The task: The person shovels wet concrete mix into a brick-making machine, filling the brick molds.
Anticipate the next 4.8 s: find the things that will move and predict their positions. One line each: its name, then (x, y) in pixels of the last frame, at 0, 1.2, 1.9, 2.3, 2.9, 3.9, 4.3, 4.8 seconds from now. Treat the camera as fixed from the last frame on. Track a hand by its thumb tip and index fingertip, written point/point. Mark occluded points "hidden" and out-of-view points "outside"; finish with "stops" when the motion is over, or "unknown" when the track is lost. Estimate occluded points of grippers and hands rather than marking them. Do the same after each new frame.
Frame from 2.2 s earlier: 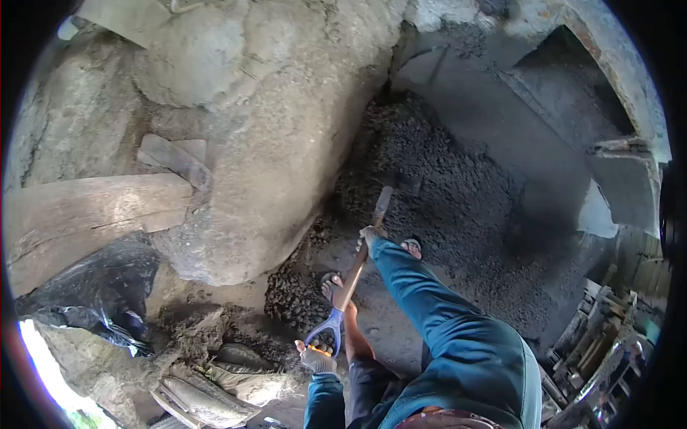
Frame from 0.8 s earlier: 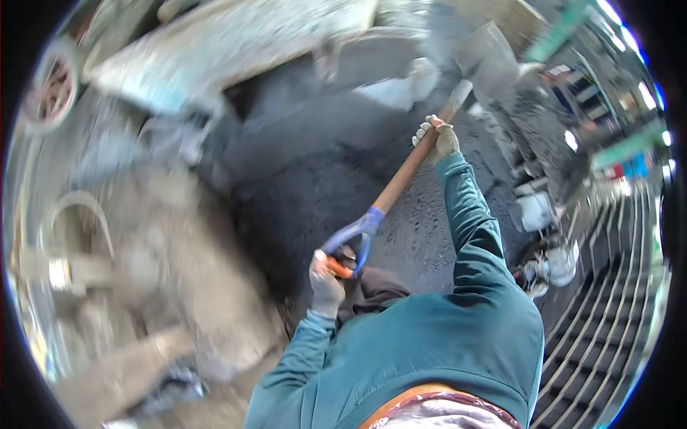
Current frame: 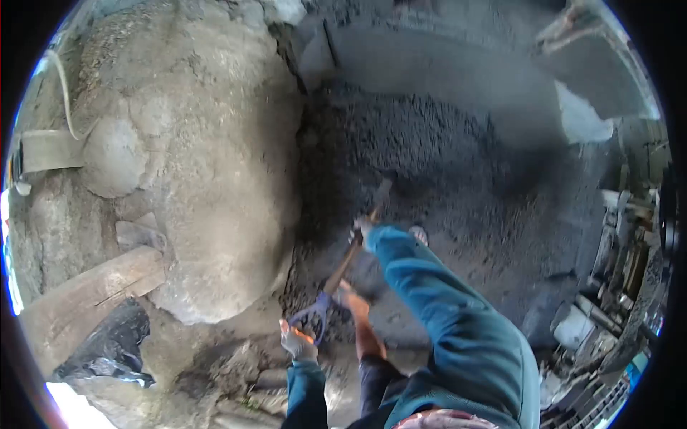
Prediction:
shovel with wooden shaft and blue D-grip: (360, 238) hidden (563, 360) (329, 347) (309, 306) hidden hidden outside

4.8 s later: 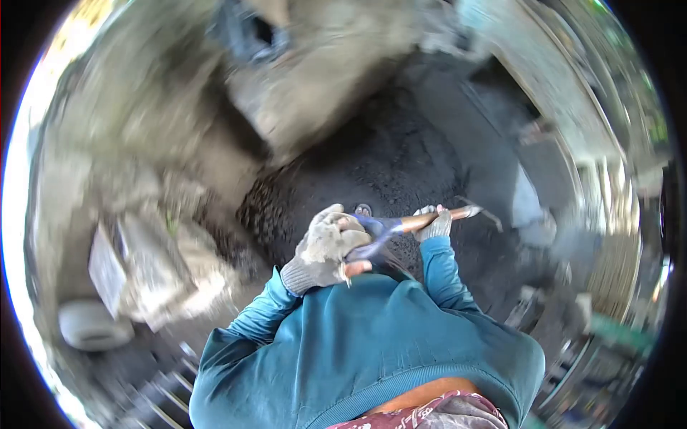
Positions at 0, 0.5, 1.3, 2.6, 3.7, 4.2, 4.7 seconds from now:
shovel with wooden shaft and blue D-grip: (424, 221) (338, 184) (339, 147) (352, 201) (356, 168) (323, 190) (372, 201)
left hand: (365, 269)/(362, 237) (310, 175)/(315, 178) (338, 142)/(341, 143) (340, 191)/(343, 188) (355, 165)/(357, 162) (315, 194)/(319, 191) (365, 196)/(369, 195)
right hand: (439, 204)/(436, 210) (388, 162)/(376, 170) (401, 100)/(401, 100) (425, 150)/(420, 149) (415, 119)/(413, 118) (371, 145)/(369, 142) (442, 142)/(441, 140)

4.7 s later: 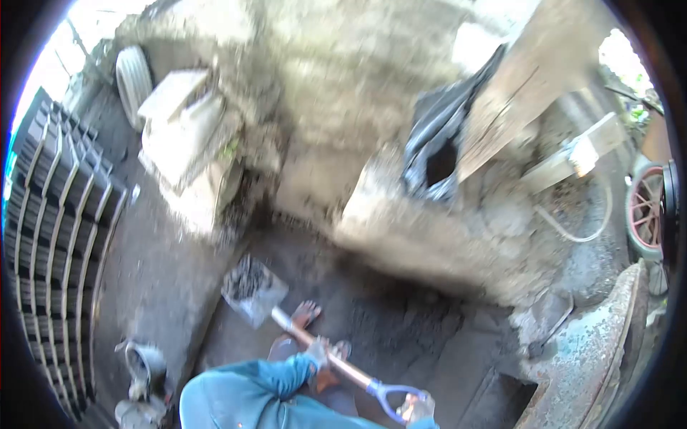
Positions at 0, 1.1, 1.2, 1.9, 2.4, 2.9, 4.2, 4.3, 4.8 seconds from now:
shovel with wooden shaft and blue D-grip: (320, 351) (318, 294) (330, 324) outside outside outside outside outside outside
left hand: (326, 339)/(328, 342) (310, 244)/(309, 252) (318, 257)/(319, 265) outside outside outside outside outside outside
right hand: (410, 397)/(412, 395) (418, 402)/(450, 400) outside/(444, 428) outside (167, 336)/(169, 332) (133, 354)/(138, 356) (194, 395)/(196, 390) (195, 393)/(197, 388) outside/(201, 426)

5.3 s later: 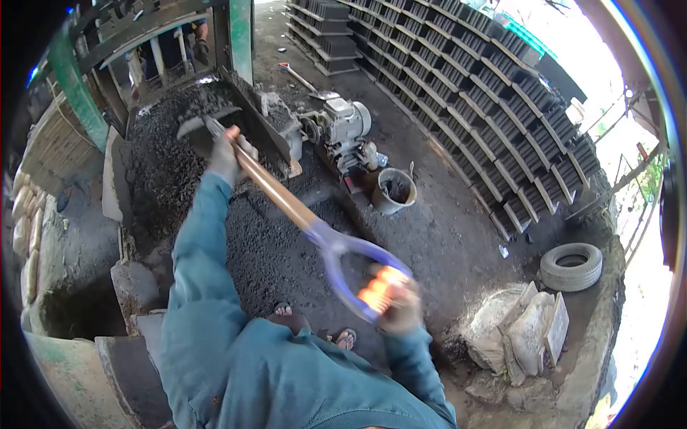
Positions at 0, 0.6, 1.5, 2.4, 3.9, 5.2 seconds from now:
shovel with wooden shaft and blue D-grip: (263, 179) (311, 193) (184, 147) (252, 218) outside outside
left hand: (237, 130)/(239, 138) (250, 144)/(278, 153) (166, 151)/(185, 143) (259, 210)/(261, 213) outside outside
right hand: (397, 281)/(383, 274) (535, 276)/(528, 251) (252, 88)/(264, 51) (384, 327)/(383, 325) outside outside

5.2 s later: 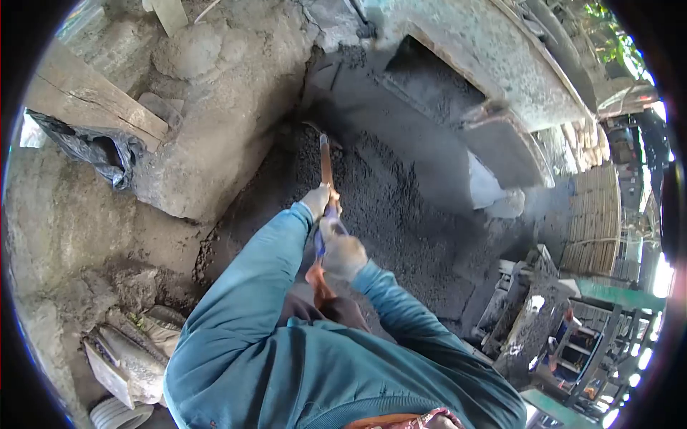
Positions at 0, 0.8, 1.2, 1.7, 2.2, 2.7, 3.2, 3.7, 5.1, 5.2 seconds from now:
shovel with wooden shaft and blue D-grip: (327, 184) (252, 201) (228, 255) (252, 211) (281, 216) (469, 260) (473, 255) (229, 263) (559, 297) (555, 327)
left hand: (336, 190)/(339, 196) (163, 247)/(185, 251) (156, 337)/(169, 336) (198, 268)/(212, 272) (189, 267)/(203, 275) (368, 221)/(366, 233) (331, 228)/(338, 246) (151, 318)/(164, 318) (538, 289)/(538, 279) (521, 341)/(531, 327)
right hand: (325, 252)/(328, 224) (289, 165)/(292, 165) (230, 247)/(230, 249) (254, 200)/(254, 200) (281, 207)/(284, 210) (487, 257)/(488, 258) (494, 246)/(494, 241) (225, 257)/(227, 255) (562, 293)/(561, 293) (554, 318)/(554, 318)

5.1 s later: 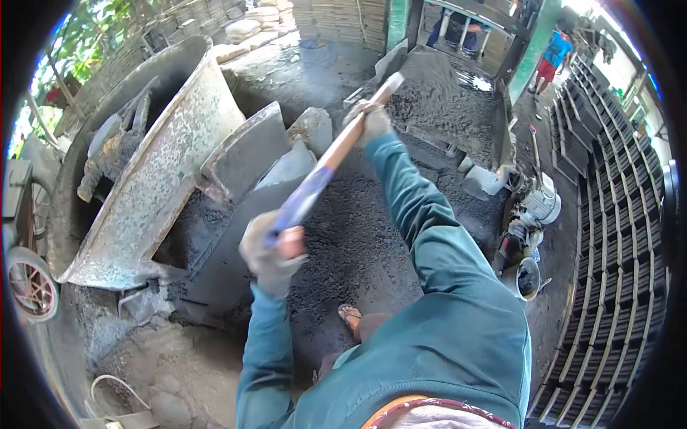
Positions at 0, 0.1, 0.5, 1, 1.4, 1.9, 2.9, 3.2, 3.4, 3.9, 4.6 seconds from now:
shovel with wooden shaft and blue D-grip: (348, 140) (393, 131) (368, 211) (348, 382) (329, 354) (353, 331) (392, 164) (320, 187) (297, 196) (308, 280) (288, 319)
left hand: (297, 231)/(289, 230) (372, 229)/(352, 222) (340, 346)/(338, 333) outside (335, 416)/(344, 411) (348, 419)/(362, 414) (378, 307)/(372, 292) (294, 338)/(297, 338) (265, 381)/(270, 384) (266, 333)/(277, 329) (271, 306)/(275, 308)
right hand: (365, 108)/(365, 109) (399, 109)/(399, 110) (371, 185)/(368, 183) (336, 377)/(337, 377) (324, 350)/(326, 352) (347, 334)/(349, 336) (374, 181)/(377, 176) (323, 211)/(324, 204) (315, 229)/(314, 221) (359, 319)/(359, 306) (376, 331)/(352, 320)

